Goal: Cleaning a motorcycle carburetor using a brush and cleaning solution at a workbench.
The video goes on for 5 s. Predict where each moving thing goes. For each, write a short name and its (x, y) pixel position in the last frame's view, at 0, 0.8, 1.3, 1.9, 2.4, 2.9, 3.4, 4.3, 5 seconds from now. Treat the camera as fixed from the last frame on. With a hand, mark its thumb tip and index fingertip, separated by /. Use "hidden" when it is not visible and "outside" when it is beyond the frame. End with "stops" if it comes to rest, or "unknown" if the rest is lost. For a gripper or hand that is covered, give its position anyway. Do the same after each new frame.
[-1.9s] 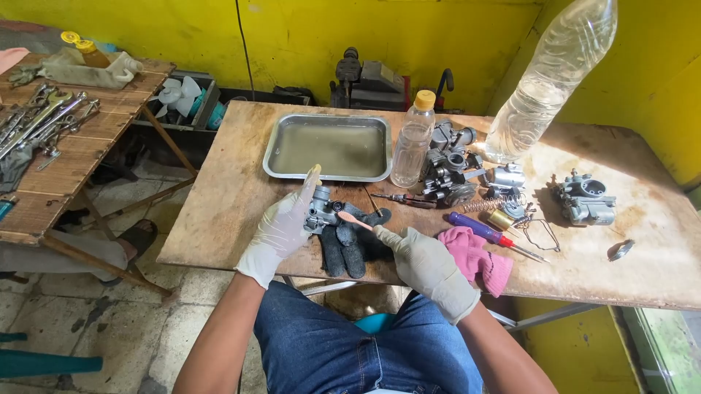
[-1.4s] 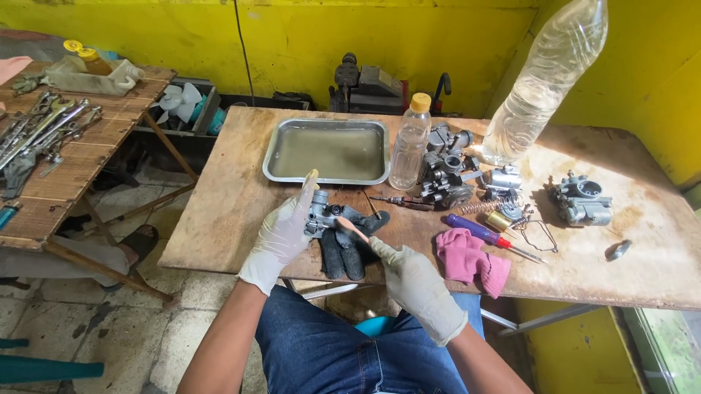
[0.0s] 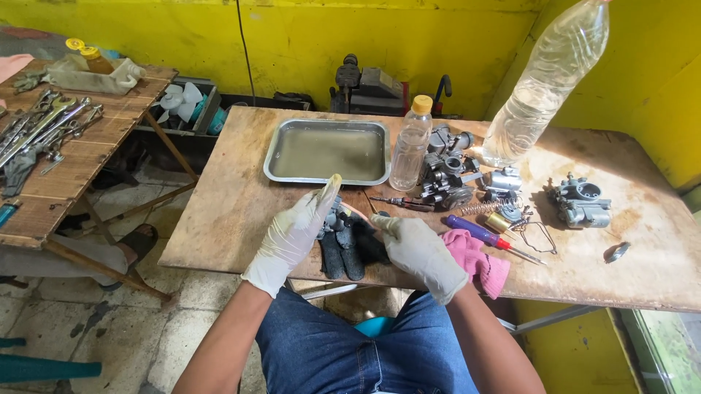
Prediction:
pink toothbrush: (365, 218) (367, 215) (376, 211) (373, 212) (375, 210) (356, 178) (353, 178) (374, 206) (377, 209)
grey metal carburetor body: (331, 217) (333, 218) (336, 218) (336, 215) (338, 213) (349, 219) (343, 214) (342, 230) (357, 235)
left hand: (318, 226)/(332, 187) (323, 223)/(340, 191) (327, 215)/(347, 193) (323, 213)/(346, 186) (312, 221)/(340, 176) (328, 235)/(353, 193) (333, 248)/(341, 178) (318, 248)/(339, 208) (345, 240)/(358, 229)
right hand: (381, 233)/(370, 223) (388, 243)/(376, 222) (399, 240)/(388, 219) (393, 243)/(381, 222) (397, 243)/(386, 217) (355, 204)/(353, 190) (353, 204)/(351, 193) (386, 236)/(379, 208) (385, 247)/(387, 222)

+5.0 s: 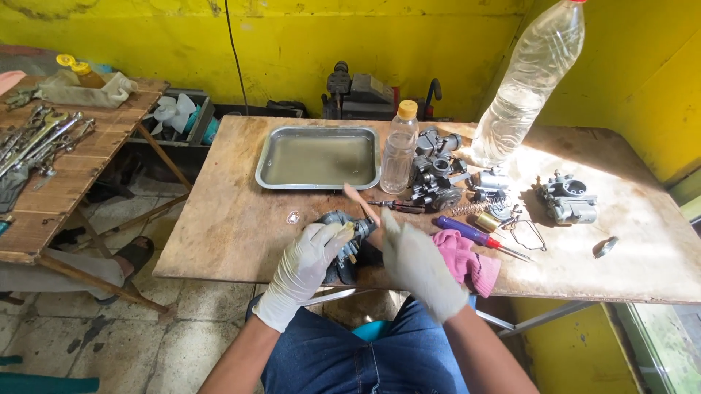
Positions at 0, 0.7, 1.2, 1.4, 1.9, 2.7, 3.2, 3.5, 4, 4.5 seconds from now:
pink toothbrush: (368, 211) (357, 172) (366, 180) (365, 183) (378, 255) (359, 218) (356, 224) (355, 220) (350, 219) (346, 217)
grey metal carburetor body: (348, 238) (346, 240) (345, 242) (344, 238) (344, 241) (341, 243) (342, 247) (340, 245) (344, 260) (346, 244)
left hand: (336, 243)/(348, 231) (335, 255)/(350, 247) (337, 253)/(340, 240) (333, 249)/(343, 240) (329, 250)/(353, 243) (347, 251)/(324, 230) (343, 248)/(322, 234) (342, 245)/(323, 228) (343, 246)/(336, 235) (341, 252)/(345, 242)
right hand: (377, 248)/(378, 224) (370, 193)/(364, 183) (372, 199)/(358, 176) (383, 214)/(370, 194) (411, 299)/(388, 259) (390, 246)/(369, 220) (379, 242)/(351, 220) (398, 228)/(365, 224) (348, 225)/(349, 230) (391, 219)/(375, 214)

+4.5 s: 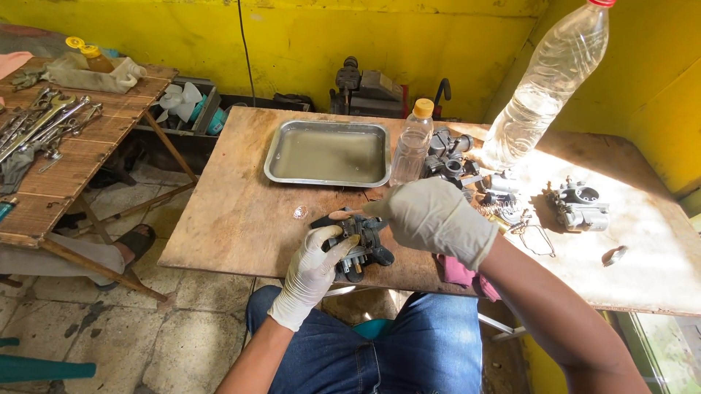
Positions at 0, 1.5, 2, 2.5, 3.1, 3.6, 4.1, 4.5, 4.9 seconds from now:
pink toothbrush: (356, 213) (369, 200) (358, 191) (363, 204) (375, 265) (369, 245) (374, 263) (396, 253) (389, 252)
left hand: (350, 249)/(354, 238) (344, 245)/(346, 233) (344, 248)/(353, 238) (344, 246)/(344, 231) (328, 251)/(342, 239) (329, 248)/(344, 238) (329, 243)/(339, 238) (328, 251)/(340, 240) (332, 258)/(340, 237)
right hand: (401, 217)/(385, 211) (359, 204)/(361, 212) (348, 198)/(355, 209) (348, 202)/(360, 212) (367, 281)/(396, 306) (360, 254)/(386, 286) (383, 288)/(389, 296) (430, 295)/(414, 281) (423, 282)/(401, 281)

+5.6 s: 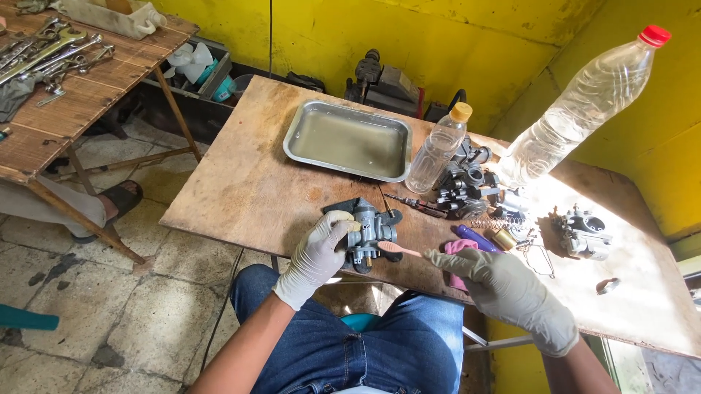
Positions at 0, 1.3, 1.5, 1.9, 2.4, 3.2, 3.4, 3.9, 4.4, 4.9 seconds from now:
pink toothbrush: (414, 253) (390, 246) (391, 247) (386, 223) (365, 217) (381, 202) (386, 205) (403, 213) (411, 230) (410, 236)
left hand: (333, 241)/(356, 226) (348, 235)/(355, 228) (345, 236)/(358, 229) (342, 239)/(355, 222) (343, 238)/(352, 220) (338, 243)/(351, 226) stops
right hand: (459, 274)/(433, 256) (428, 262)/(414, 257) (432, 268)/(418, 264) (432, 202)/(402, 208) (363, 194)/(358, 189) (386, 192)/(388, 188) (396, 195)/(402, 191) (419, 209)/(423, 211) (431, 228)/(430, 222) (426, 236)/(428, 231)

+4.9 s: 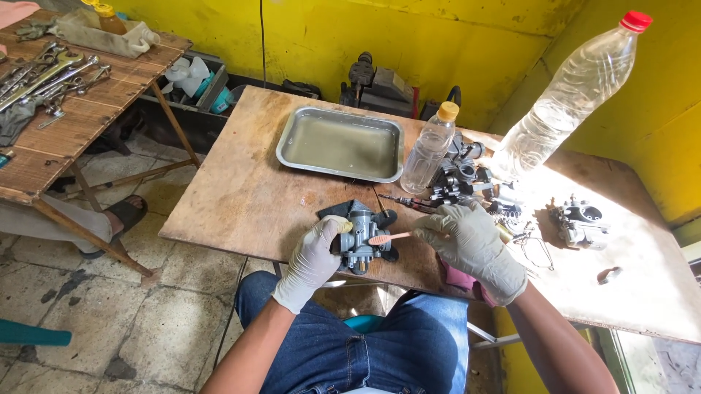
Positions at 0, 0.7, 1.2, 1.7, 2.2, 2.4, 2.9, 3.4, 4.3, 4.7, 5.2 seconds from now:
pink toothbrush: (403, 235) (400, 231) (399, 225) (412, 223) (409, 230) (409, 231) (411, 266) (413, 255) (415, 223) (412, 243) (413, 246)
right hand: (420, 235)/(421, 230) (421, 232)/(423, 226) (419, 228)/(419, 219) (428, 230)/(429, 225) (427, 237)/(431, 243) (419, 239)/(425, 244) (425, 274)/(429, 267) (425, 262)/(428, 256) (431, 224)/(432, 220) (422, 250)/(424, 246) (418, 248)/(421, 247)

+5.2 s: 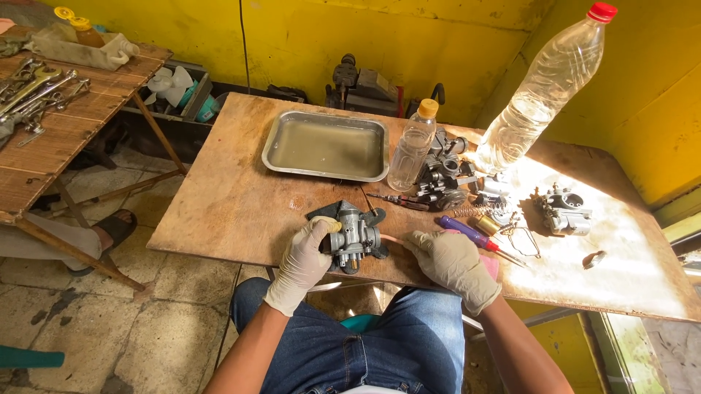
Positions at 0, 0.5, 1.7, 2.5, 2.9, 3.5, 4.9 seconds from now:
pink toothbrush: (402, 242) (412, 252) (382, 252) (370, 253) (372, 252) (402, 256) (391, 204)
grey metal carburetor body: (352, 239) (352, 237) (351, 236) (351, 234) (351, 234) (351, 234) (354, 224)
left hand: (324, 254)/(337, 231) (325, 254)/(337, 231) (323, 243)/(338, 226) (333, 250)/(338, 231) (327, 250)/(338, 230) (322, 246)/(337, 227) (339, 224)/(340, 224)
right hand: (407, 243)/(410, 242) (417, 255)/(414, 245) (402, 263)/(395, 244) (398, 282)/(391, 274) (399, 281)/(396, 268) (431, 278)/(412, 258) (376, 230)/(371, 222)

